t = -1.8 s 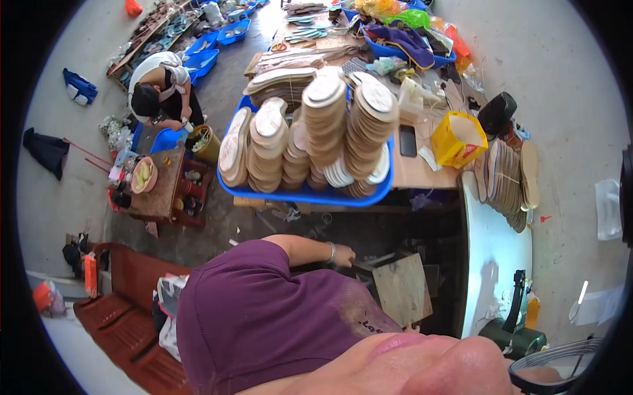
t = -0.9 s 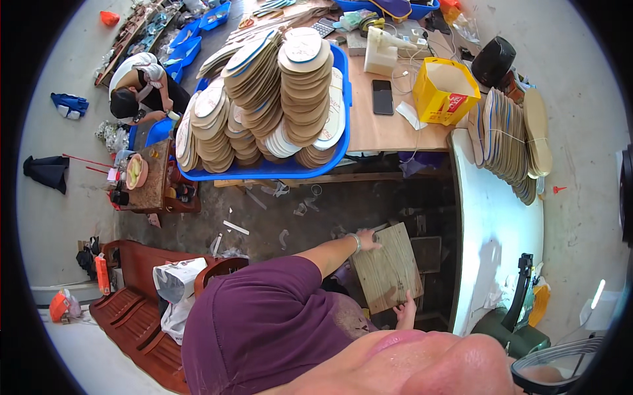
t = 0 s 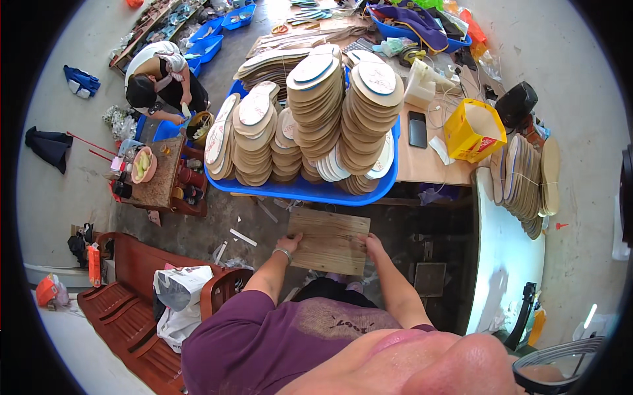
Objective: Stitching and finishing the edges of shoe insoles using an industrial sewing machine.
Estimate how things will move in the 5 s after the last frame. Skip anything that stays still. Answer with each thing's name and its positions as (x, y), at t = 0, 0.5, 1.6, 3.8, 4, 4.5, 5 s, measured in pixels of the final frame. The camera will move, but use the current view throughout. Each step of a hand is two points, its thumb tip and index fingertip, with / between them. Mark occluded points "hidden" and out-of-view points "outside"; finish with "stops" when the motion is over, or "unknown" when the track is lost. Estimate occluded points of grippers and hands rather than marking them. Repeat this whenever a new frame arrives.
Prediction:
stack of tan-edged insoles: (520, 178) (520, 178) (520, 178) (518, 235) (498, 242) (499, 259) (499, 255)
white insole with tan edge: (550, 176) (550, 176) (550, 176) (550, 220) (527, 232) (524, 252) (515, 239)
left hand: (302, 235)/(288, 237) (300, 243)/(281, 236) (506, 229)/(506, 205) (531, 206)/(534, 212) (524, 212)/(523, 214) (522, 238)/(518, 235) (519, 232)/(515, 231)
right hand: (357, 235)/(359, 233) (358, 268)/(365, 255) (556, 221)/(553, 216) (550, 265)/(550, 245) (528, 269)/(535, 249) (530, 276)/(521, 261) (518, 256)/(523, 256)

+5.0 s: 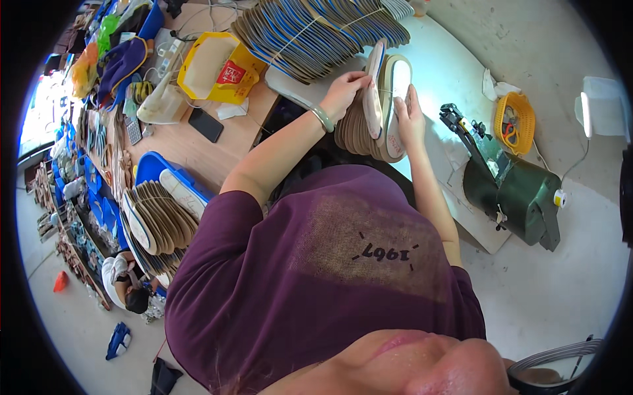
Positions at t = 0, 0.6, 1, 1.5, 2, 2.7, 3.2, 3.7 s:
stack of tan-edged insoles: (376, 120) (384, 93) (366, 123) (368, 112) (368, 112) (368, 112) (368, 112) (373, 113)
white insole with tan edge: (374, 89) (356, 80) (343, 58) (368, 66) (398, 60) (410, 83) (397, 99) (364, 103)
left hand: (370, 77)/(369, 75) (338, 75)/(338, 76) (322, 41)/(325, 43) (359, 59)/(357, 53) (389, 48)/(394, 42) (402, 96)/(401, 95) (347, 80)/(352, 81) (366, 92)/(355, 74)
right hand: (398, 99)/(412, 85) (367, 102)/(376, 81) (371, 96)/(369, 80) (396, 81)/(394, 74) (426, 74)/(418, 67) (417, 126)/(417, 116) (400, 140)/(401, 125) (383, 132)/(399, 110)

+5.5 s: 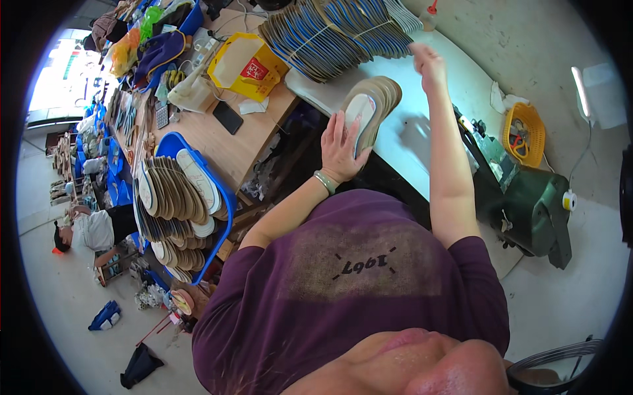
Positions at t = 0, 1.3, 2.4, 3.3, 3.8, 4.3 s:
stack of tan-edged insoles: (368, 112) (389, 122) (410, 117) (417, 126) stops
white insole with tan edge: (358, 122) (391, 117) (416, 116) (457, 127) (459, 116) (438, 96)
left hand: (368, 148)/(357, 119) (386, 118)/(385, 108) (415, 106)/(419, 103) (466, 117)/(467, 111) (481, 104)/(482, 87) (458, 109)/(462, 105)
right hand: (414, 46)/(409, 45) (404, 136)/(407, 125) (435, 129)/(441, 117) (461, 148)/(465, 143) (451, 136)/(442, 134) (464, 127)/(453, 130)

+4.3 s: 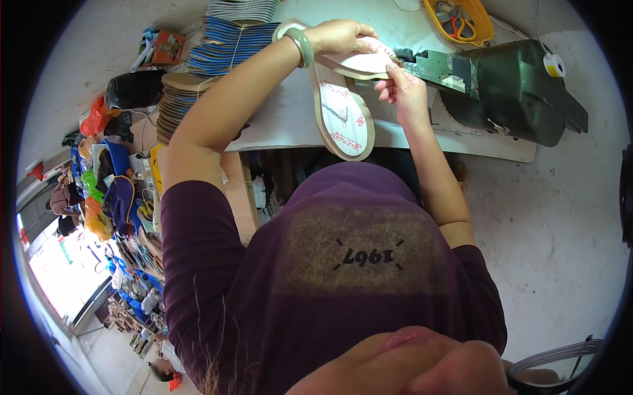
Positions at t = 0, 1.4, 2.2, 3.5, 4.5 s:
white insole with tan edge: (341, 55) (383, 97) (372, 54) (392, 95) (279, 104)
white insole with tan edge: (342, 105) (342, 105) (342, 105) (342, 105) (338, 91)
left hand: (371, 50)/(372, 40) (374, 45)/(356, 43) (387, 55)/(386, 45) (386, 44)/(369, 36) (319, 74)/(318, 72)
right hand: (390, 65)/(382, 76) (382, 115)/(364, 115) (380, 70)/(367, 77) (397, 108)/(390, 97) (338, 140)/(346, 103)

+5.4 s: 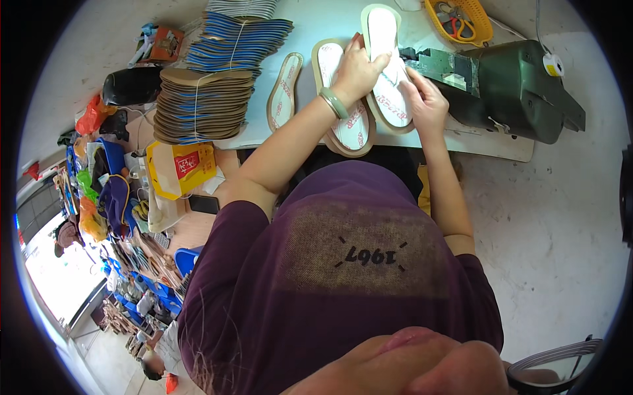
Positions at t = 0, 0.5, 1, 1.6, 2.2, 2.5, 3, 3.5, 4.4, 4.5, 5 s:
white insole with tan edge: (387, 69) (379, 57) (346, 48) (369, 101) (388, 73) (383, 55) (365, 43) (340, 87) (381, 64) (325, 59) (295, 99)
left hand: (389, 56)/(386, 46) (393, 25)/(387, 1) (375, 49)/(375, 38) (383, 64)/(372, 53) (378, 36)/(357, 36) (375, 14)/(346, 6) (388, 51)/(384, 43) (379, 55)/(380, 44) (374, 22)/(373, 21) (331, 17)/(338, 16) (283, 77)/(281, 67)
right hand: (405, 81)/(412, 65) (388, 82)/(378, 85) (388, 66)/(382, 77) (388, 93)/(379, 97) (395, 119)/(380, 122) (396, 91)/(383, 100) (388, 64)/(380, 73) (396, 68)/(383, 76) (392, 88)/(386, 83) (359, 101)/(362, 85) (335, 136)/(333, 102)

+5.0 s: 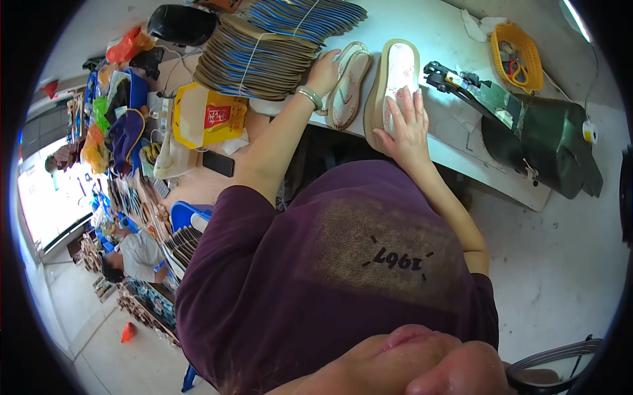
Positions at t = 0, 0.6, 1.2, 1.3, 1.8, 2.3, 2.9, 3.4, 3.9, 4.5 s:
white insole with tan edge: (347, 85) (336, 74) (317, 80) stops
white insole with tan edge: (401, 89) (401, 89) (401, 89) (401, 89) (401, 89) (398, 89) (425, 83) (427, 87) (425, 100) (424, 100)
left hand: (339, 61)/(340, 51) (347, 94)/(333, 65) (358, 84)/(345, 63) (373, 83)/(362, 67) (377, 80)/(387, 79) (360, 77)/(374, 76) (423, 94)/(431, 92) (426, 99)/(432, 95) (424, 108)/(428, 100) (423, 88)/(427, 96)
right hand: (381, 131)/(390, 99) (383, 120)/(388, 92) (391, 113)/(398, 89) (387, 115)/(393, 90) (390, 113)/(394, 90) (392, 124)/(401, 95) (427, 103)/(417, 95) (432, 104)/(426, 94) (424, 118)/(422, 103) (430, 110)/(439, 91)

